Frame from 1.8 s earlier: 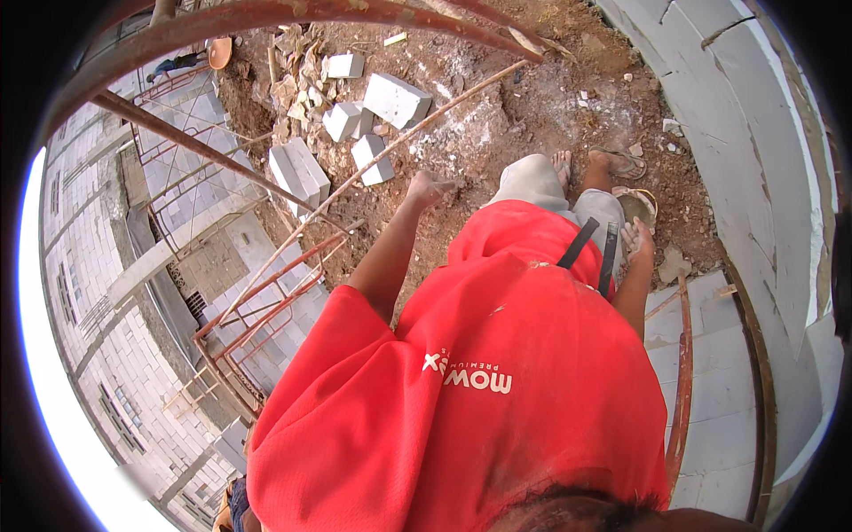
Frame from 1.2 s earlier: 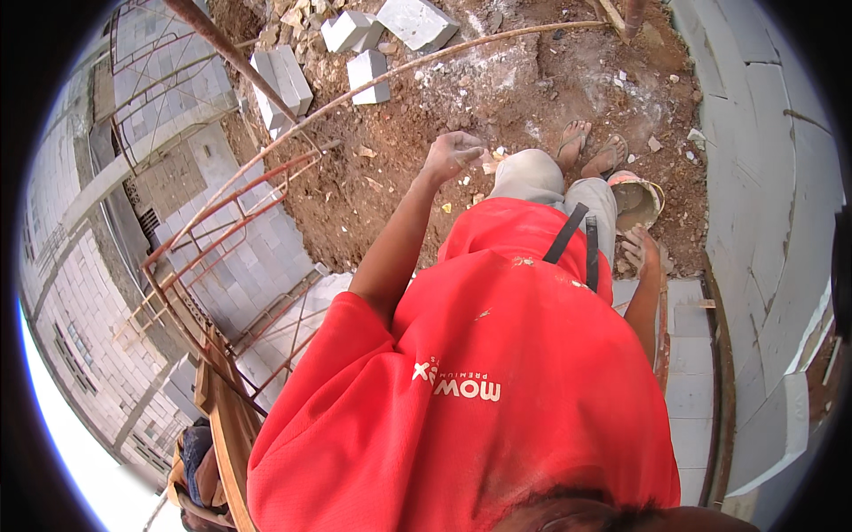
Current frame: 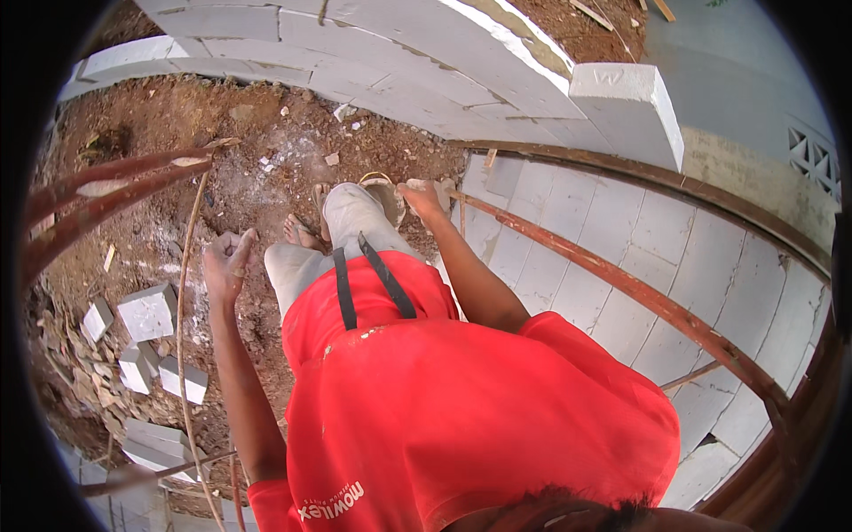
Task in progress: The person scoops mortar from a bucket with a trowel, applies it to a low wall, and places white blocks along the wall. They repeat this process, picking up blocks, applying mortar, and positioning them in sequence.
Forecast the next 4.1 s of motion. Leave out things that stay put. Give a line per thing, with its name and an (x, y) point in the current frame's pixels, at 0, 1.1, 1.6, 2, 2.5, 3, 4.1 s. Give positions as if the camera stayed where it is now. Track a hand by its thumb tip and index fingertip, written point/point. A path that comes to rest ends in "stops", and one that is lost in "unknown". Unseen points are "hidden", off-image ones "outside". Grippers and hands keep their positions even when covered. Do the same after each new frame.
left hand: (255, 236)/(250, 247) (576, 105)/(601, 63) (571, 102)/(589, 81) (569, 105)/(588, 83) (565, 109)/(588, 83) (569, 109)/(586, 83) (560, 114)/(580, 81)
right hand: (397, 187)/(402, 192) (703, 213)/(695, 230) (719, 141)/(712, 141) (716, 154)/(708, 154) (707, 154)/(699, 147) (713, 164)/(707, 160) (705, 146)/(703, 149)

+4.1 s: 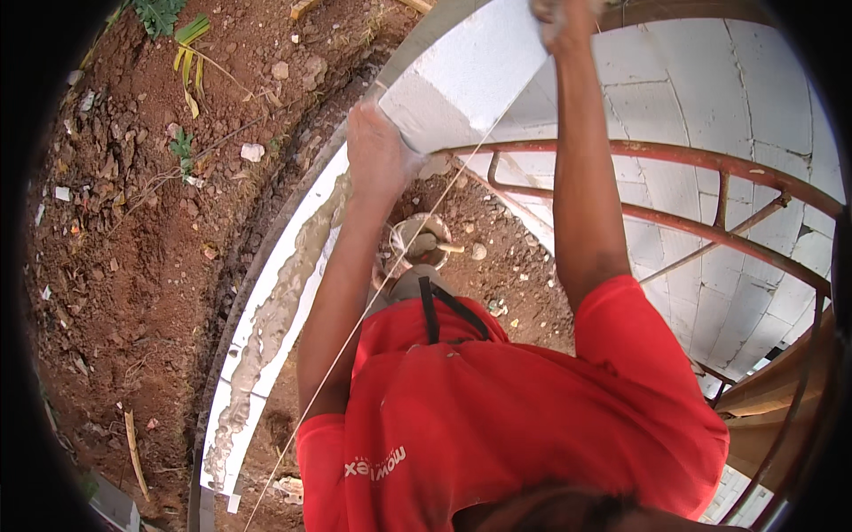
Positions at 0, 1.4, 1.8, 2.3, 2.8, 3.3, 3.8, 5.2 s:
left hand: (423, 143)/(383, 93) (413, 391)/(419, 385) (493, 392)/(494, 390) (515, 327)/(520, 317) (559, 339)/(548, 330) (551, 306)/(547, 301) (558, 395)/(555, 391) (502, 464)/(499, 458)
right hand: outside (389, 269)/(397, 266) (364, 346)/(364, 342) (408, 322)/(405, 317) (446, 384)/(445, 382) (479, 393)/(474, 391) (526, 429)/(526, 423) (491, 466)/(482, 458)

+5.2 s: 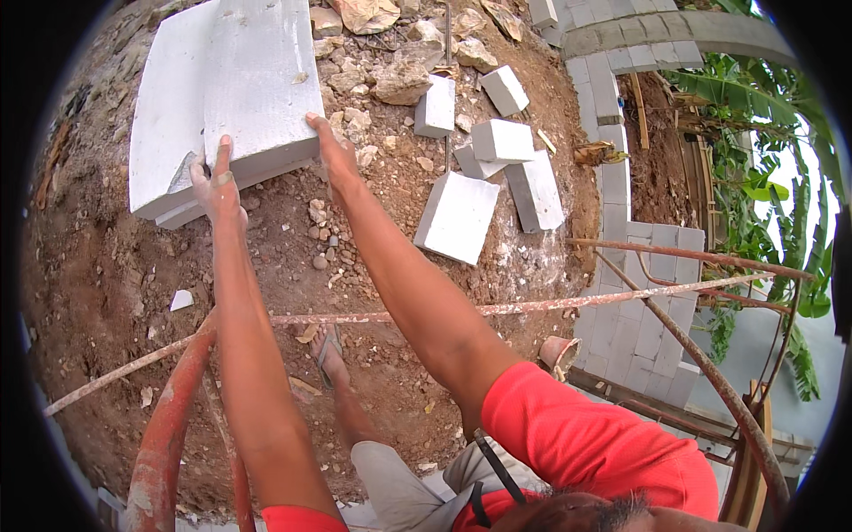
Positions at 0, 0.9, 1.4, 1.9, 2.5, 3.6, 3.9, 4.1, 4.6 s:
large white block: (262, 73) (277, 166) (381, 253) (486, 435) (513, 440) (579, 392) (594, 361) (601, 346) (592, 326)
left hand: (227, 137)/(204, 149) (196, 249)/(225, 232) (300, 304)/(317, 259) (479, 502)/(461, 463) (530, 439)/(509, 429) (608, 376)/(586, 378) (614, 342)/(596, 349) (614, 326)/(600, 331) (619, 316)/(608, 313)
right hand: (309, 120)/(317, 139) (364, 269)/(354, 266) (514, 371)/(485, 352) (584, 462)/(564, 453) (572, 457)/(547, 462) (606, 427)/(584, 431) (623, 387)/(603, 393) (635, 364)/(615, 369) (608, 335)/(599, 340)

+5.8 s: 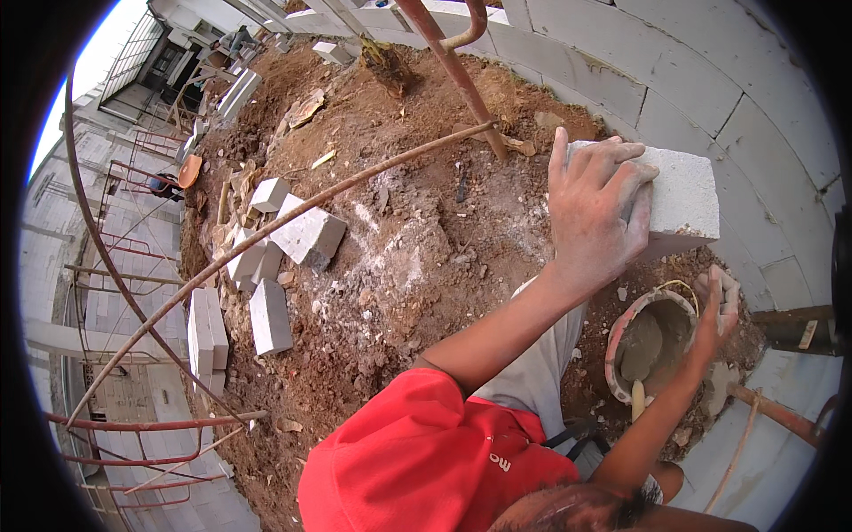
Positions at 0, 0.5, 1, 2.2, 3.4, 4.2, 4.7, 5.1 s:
large white block: (659, 199) (656, 209) (621, 229) (621, 229) (621, 229) (631, 214) stops
trowel with wooden handle: (639, 379) (641, 378) (641, 378) (664, 374) (651, 353) (751, 318) (677, 183) (718, 200)
left hand: (641, 189)/(647, 176) (644, 193)/(641, 176) (647, 317)/(650, 296) (638, 336)/(651, 324) (609, 304)/(612, 292) (610, 240)/(581, 138) (614, 244)/(583, 141) (616, 248)/(585, 143)
right hand: (714, 277)/(710, 271) (649, 393)/(660, 393) (639, 383)/(655, 383) (654, 383)/(664, 384) (642, 380)/(635, 384) (737, 389)/(730, 372) (738, 249)/(750, 220) (734, 252)/(746, 240)

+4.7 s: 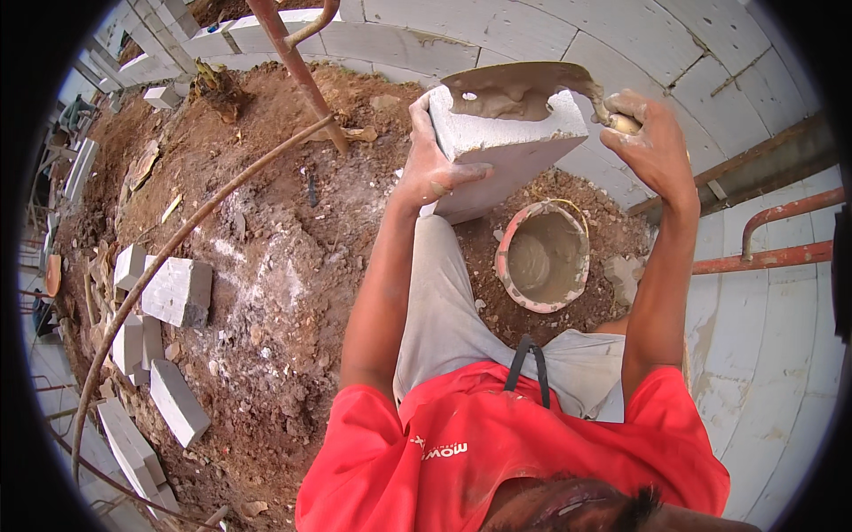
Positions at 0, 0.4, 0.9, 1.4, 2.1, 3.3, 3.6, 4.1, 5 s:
large white block: (499, 144) (500, 140) (513, 136) (542, 130) (548, 130) (518, 137) (504, 135) (525, 128) (559, 147)
trowel with wooden handle: (546, 88) (579, 107) (667, 136) (632, 137) (639, 189) (597, 67) (613, 120) (562, 284) (597, 234)
left hand: (492, 171)/(438, 93) (496, 171)/(440, 93) (513, 161)/(455, 88) (569, 150)/(522, 78) (566, 154)/(512, 79) (523, 163)/(466, 91) (506, 163)/(449, 93) (518, 156)/(471, 85) (606, 169)/(589, 118)
right hand: (608, 134)/(610, 112) (600, 147)/(609, 136) (665, 192)/(667, 187) (673, 168)/(685, 188) (676, 219)/(683, 218) (610, 74)/(628, 87) (639, 147)/(651, 159) (575, 299)/(579, 294) (622, 113)/(612, 99)

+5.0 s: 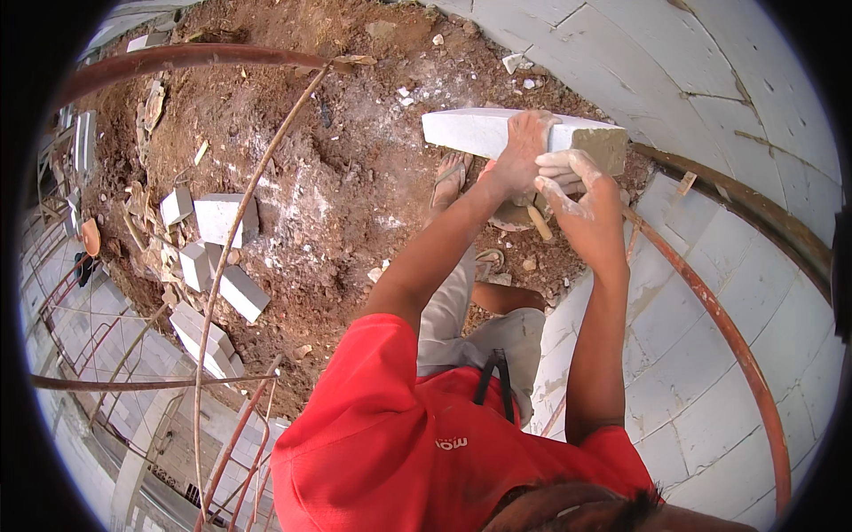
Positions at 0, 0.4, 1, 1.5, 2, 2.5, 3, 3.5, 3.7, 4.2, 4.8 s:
large white block: (522, 138) (522, 137) (531, 137) (499, 167) (529, 301) (613, 302) hidden hidden hidden hidden hidden
left hand: (559, 171)/(558, 121) (596, 182)/(602, 138) (549, 221)/(562, 200) (413, 152)/(445, 76) (451, 288)/(528, 237) (575, 353)/(694, 294) unknown
right hand: (543, 185)/(544, 163) (515, 164)/(512, 120) (527, 153)/(526, 118) (509, 233)/(533, 160) (542, 409)/(603, 334) (587, 431)/(667, 388) unknown

